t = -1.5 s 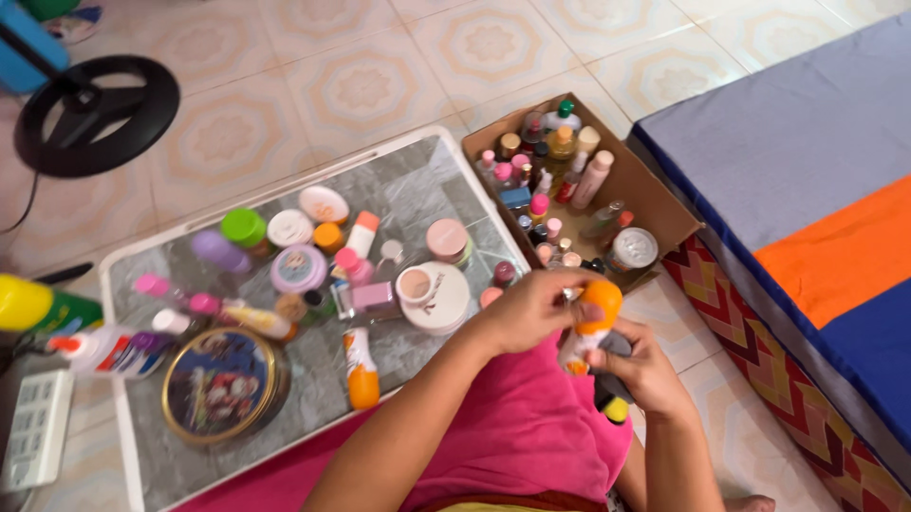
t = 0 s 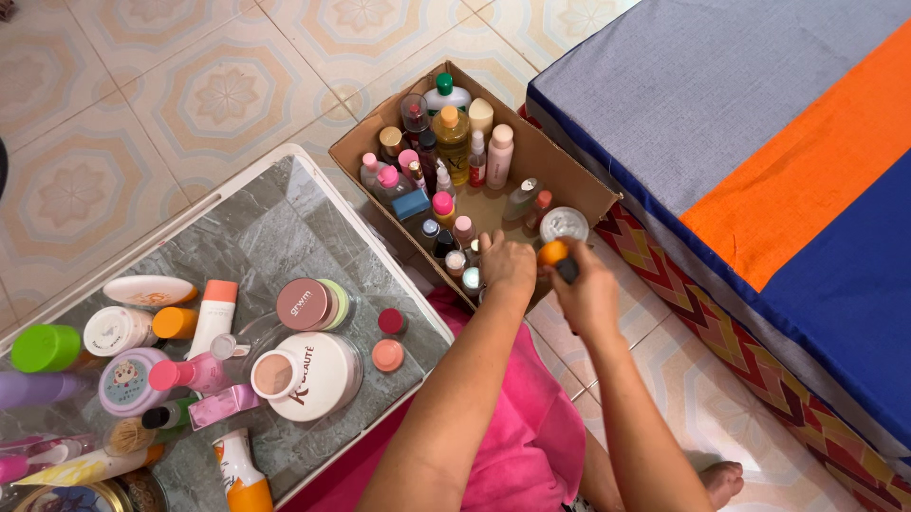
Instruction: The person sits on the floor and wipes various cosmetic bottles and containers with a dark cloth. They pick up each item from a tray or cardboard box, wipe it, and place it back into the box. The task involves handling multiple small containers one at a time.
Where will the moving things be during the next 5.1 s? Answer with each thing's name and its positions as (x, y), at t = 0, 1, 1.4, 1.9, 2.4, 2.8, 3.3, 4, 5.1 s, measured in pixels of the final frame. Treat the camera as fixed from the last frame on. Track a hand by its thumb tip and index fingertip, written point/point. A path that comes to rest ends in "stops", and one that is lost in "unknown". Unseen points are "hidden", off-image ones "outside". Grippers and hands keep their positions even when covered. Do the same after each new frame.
dark gray and yellow cloth: (567, 269) (552, 280) (458, 379) (25, 477) outside outside outside outside outside
white roll-on bottle with orange cap: (551, 255) (536, 254) (507, 299) (451, 386) stops
pink bottle with pink cap: (191, 374) (191, 374) (191, 374) (191, 374) (162, 395) (176, 414) (158, 438) (137, 486) (214, 503)
left hand: (528, 263)/(521, 264) (528, 248)/(526, 249) (419, 346)/(424, 304) outside outside outside outside outside outside
right hand: (546, 270)/(563, 239) (539, 273)/(554, 245) (444, 322)/(433, 315) outside outside outside outside outside outside

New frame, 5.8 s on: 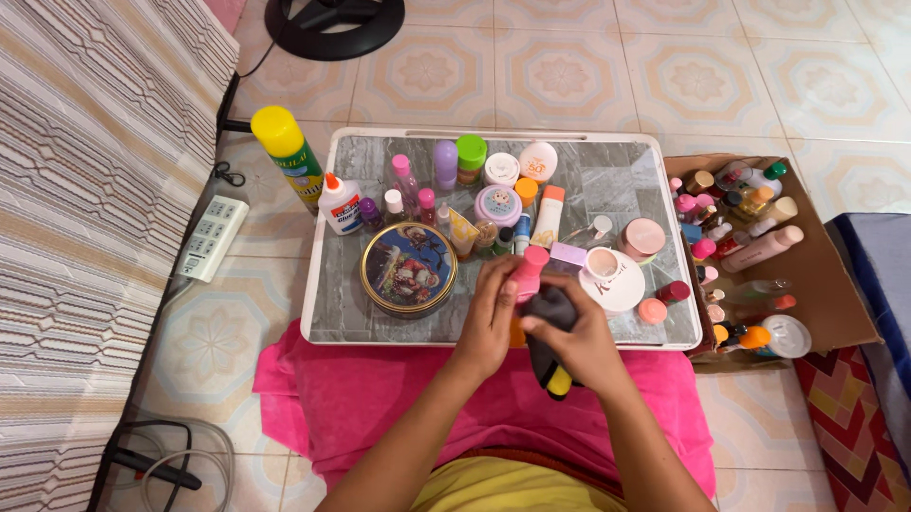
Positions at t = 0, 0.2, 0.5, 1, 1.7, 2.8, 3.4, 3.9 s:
dark gray and yellow cloth: (549, 330) (549, 340) (531, 353) (545, 335) stops
pink bottle with pink cap: (525, 277) (523, 293) (513, 299) (529, 284) (523, 286) (519, 295) (533, 275) (532, 276)
left hand: (514, 283)/(523, 263) (510, 282)/(534, 266) (507, 270)/(530, 281) (505, 262)/(507, 250) (520, 281)/(542, 246) (501, 267)/(499, 246) (544, 272)/(528, 229) (545, 272)/(539, 254)
right hand: (533, 318)/(541, 288) (518, 324)/(521, 302) (509, 335)/(513, 311) (520, 311)/(536, 289) (516, 312)/(531, 287) (516, 319)/(527, 289) (525, 310)/(535, 283) (527, 316)/(535, 284)

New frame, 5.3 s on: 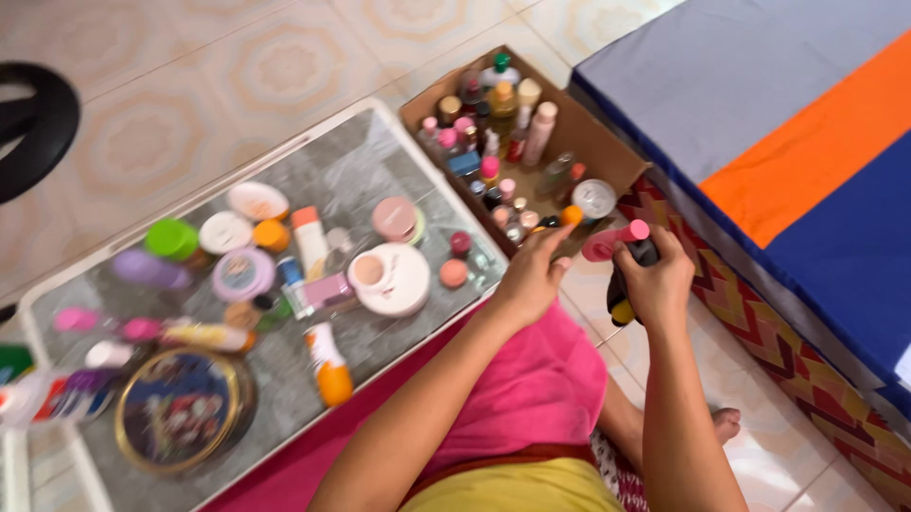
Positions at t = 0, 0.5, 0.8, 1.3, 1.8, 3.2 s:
dark gray and yellow cloth: (628, 279) (575, 187) (565, 191) (563, 190) (599, 201) (193, 492)
pink bottle with pink cap: (612, 242) (577, 175) hidden hidden hidden (380, 379)
white roll-on bottle with orange cap: (327, 364) (327, 364) (327, 364) (327, 364) (327, 364) (299, 317)
left hand: (569, 260)/(569, 224) (561, 211)/(558, 187) (557, 204)/(552, 190) (549, 196)/(549, 192) (570, 200)/(571, 178) (285, 443)/(265, 406)
right hand: (615, 246)/(636, 228) (564, 193)/(572, 177) (557, 198)/(558, 185) (558, 197)/(559, 185) (578, 174)/(580, 159) (184, 484)/(161, 446)

